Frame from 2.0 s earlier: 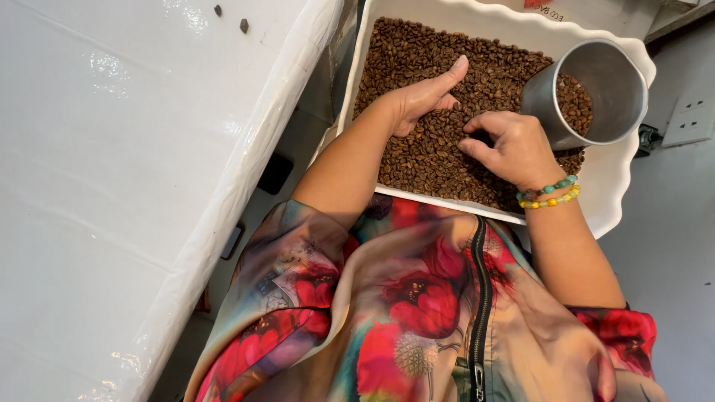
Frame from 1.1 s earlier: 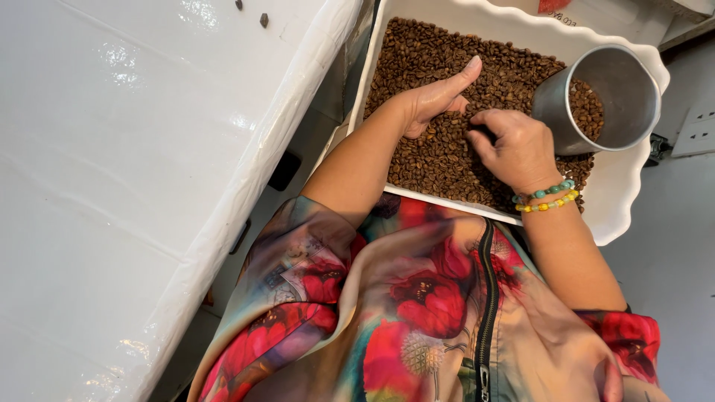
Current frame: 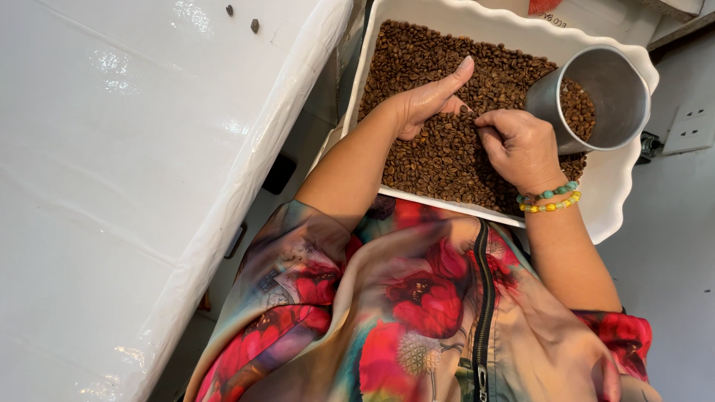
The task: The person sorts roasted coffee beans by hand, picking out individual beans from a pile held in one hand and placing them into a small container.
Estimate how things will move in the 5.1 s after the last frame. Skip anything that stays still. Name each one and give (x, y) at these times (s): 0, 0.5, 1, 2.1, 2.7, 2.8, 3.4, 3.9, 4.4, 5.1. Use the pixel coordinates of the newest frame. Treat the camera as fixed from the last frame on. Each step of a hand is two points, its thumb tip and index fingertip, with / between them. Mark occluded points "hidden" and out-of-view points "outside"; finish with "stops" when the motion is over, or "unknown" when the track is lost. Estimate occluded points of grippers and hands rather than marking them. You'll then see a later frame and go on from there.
handful of roasted coffee beans: (445, 128) (444, 127) (444, 129) (448, 124) (438, 130) (435, 132) (434, 131) stops
left hand: (461, 59)/(476, 87) (462, 58)/(468, 73) (462, 59)/(468, 75) (472, 70)/(451, 120) (486, 86)/(444, 106) (483, 94)/(433, 118) (469, 87)/(441, 129) (465, 83)/(447, 125) (464, 83)/(453, 116) (463, 83)/(452, 120)
right hand: (489, 131)/(484, 122) (495, 138)/(490, 127) (495, 141)/(487, 129) (474, 124)/(477, 110) (487, 134)/(477, 129) (485, 143)/(475, 136) (470, 143)/(465, 139) (467, 142)/(466, 142) (475, 148)/(466, 140) (450, 160)/(447, 143)

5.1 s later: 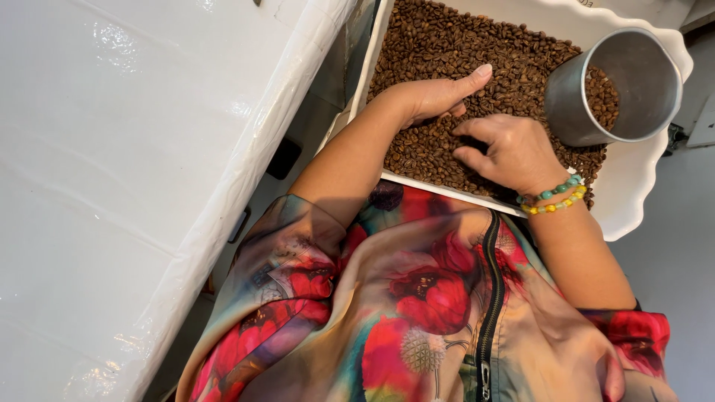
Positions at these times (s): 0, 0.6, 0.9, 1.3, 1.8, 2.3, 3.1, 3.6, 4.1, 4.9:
left hand: (483, 69)/(468, 108) (486, 68)/(467, 116) (488, 68)/(468, 115) (486, 69)/(479, 100) (487, 69)/(473, 116) (487, 69)/(484, 91) (484, 64)/(487, 84) (486, 65)/(486, 82) stops
right hand: (465, 151)/(462, 133) (457, 150)/(453, 142) (460, 146)/(457, 144) (533, 101)/(537, 113) (466, 153)/(457, 144) (482, 141)/(472, 132) (447, 147)/(438, 135) (485, 126)/(485, 117) (473, 134)/(469, 127) (420, 153)/(413, 139)

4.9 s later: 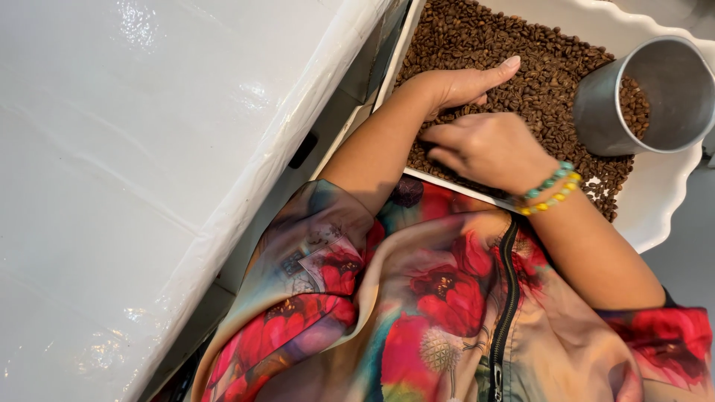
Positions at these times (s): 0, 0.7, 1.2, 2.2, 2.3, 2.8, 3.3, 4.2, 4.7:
handful of roasted coffee beans: (463, 111) (470, 113) (470, 112) (486, 124) (474, 132) (466, 139) (474, 131) (478, 125) (477, 126)
left hand: (512, 59)/(506, 81) (518, 54)/(506, 71) (516, 54)/(510, 73) (552, 103)/(503, 116) (537, 110)/(479, 120) (509, 103)/(456, 138) (525, 80)/(503, 96) (513, 82)/(502, 95) (513, 80)/(502, 94)
right hand: (441, 150)/(434, 135) (513, 126)/(516, 116) (458, 172)/(452, 166) (545, 113)/(541, 104) (539, 113)/(540, 104) (524, 182)/(523, 170) (506, 166)/(521, 163) (514, 151)/(509, 141) (518, 159)/(505, 145)

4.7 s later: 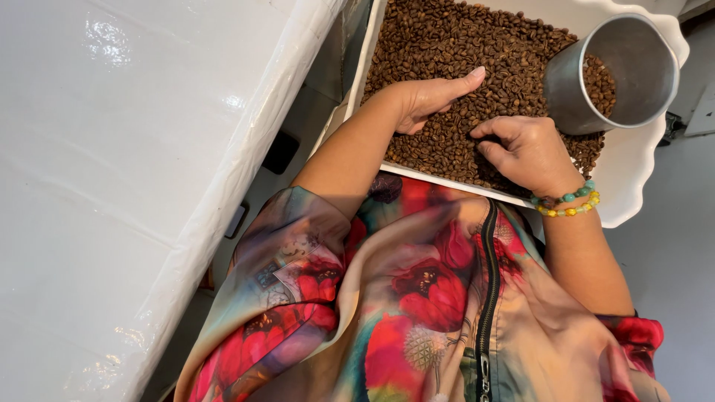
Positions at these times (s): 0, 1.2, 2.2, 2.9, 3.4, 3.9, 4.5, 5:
handful of roasted coffee beans: (451, 118) (447, 120) (445, 120) (446, 121) (449, 119) (446, 125) (461, 97) (454, 97)
left hand: (479, 70)/(474, 85) (478, 63)/(473, 79) (474, 58)/(473, 76) (477, 60)/(476, 75) (477, 53)/(477, 66) (481, 72)/(463, 108) (474, 38)/(460, 52) (473, 35)/(463, 58)
right hand: (493, 148)/(479, 135) (489, 127)/(482, 116) (483, 116)/(477, 106) (509, 113)/(503, 103) (587, 76)/(586, 70) (615, 87)/(612, 83) (516, 184)/(547, 121) (507, 163)/(520, 133)

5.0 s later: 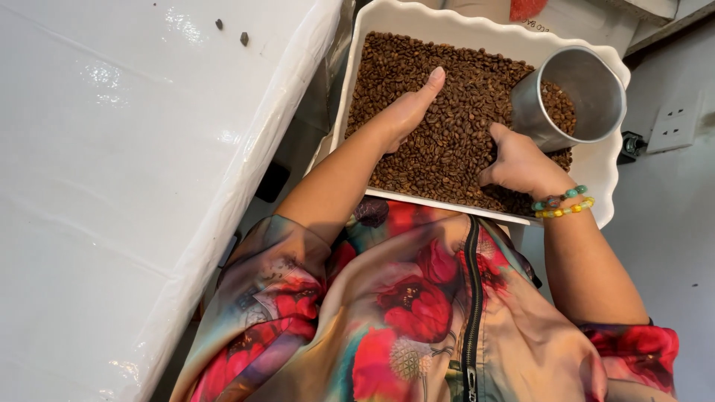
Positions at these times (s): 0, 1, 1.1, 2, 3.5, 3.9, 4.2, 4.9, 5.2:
right hand: (486, 182)/(495, 154) (463, 149)/(455, 134) (464, 150)/(456, 132) (517, 111)/(519, 110) (456, 151)/(450, 134) (508, 113)/(495, 83) (500, 127)/(491, 118) (510, 145)/(497, 130) (497, 157)/(490, 144)

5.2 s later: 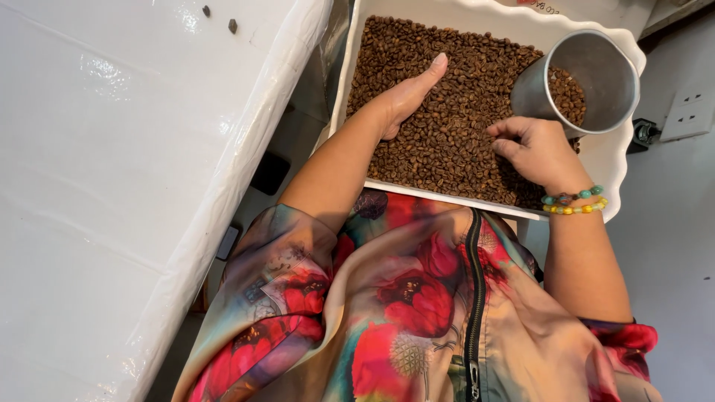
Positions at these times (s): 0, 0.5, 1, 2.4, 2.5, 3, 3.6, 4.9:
handful of roasted coffee beans: (430, 118) (425, 133) (420, 136) (422, 131) (421, 131) (426, 125) stops
left hand: (442, 58)/(444, 71) (456, 127)/(446, 113) (438, 139)/(445, 112) (442, 132)/(444, 123) (442, 129)/(443, 121) (456, 106)/(453, 109) (461, 79)/(449, 97) (452, 75)/(451, 86)
right hand: (502, 147)/(495, 133) (472, 139)/(467, 127) (470, 138)/(468, 133) (466, 142)/(465, 139) (467, 140)/(466, 139) (474, 131)/(471, 131) (460, 154)/(458, 147) (525, 173)/(527, 154)

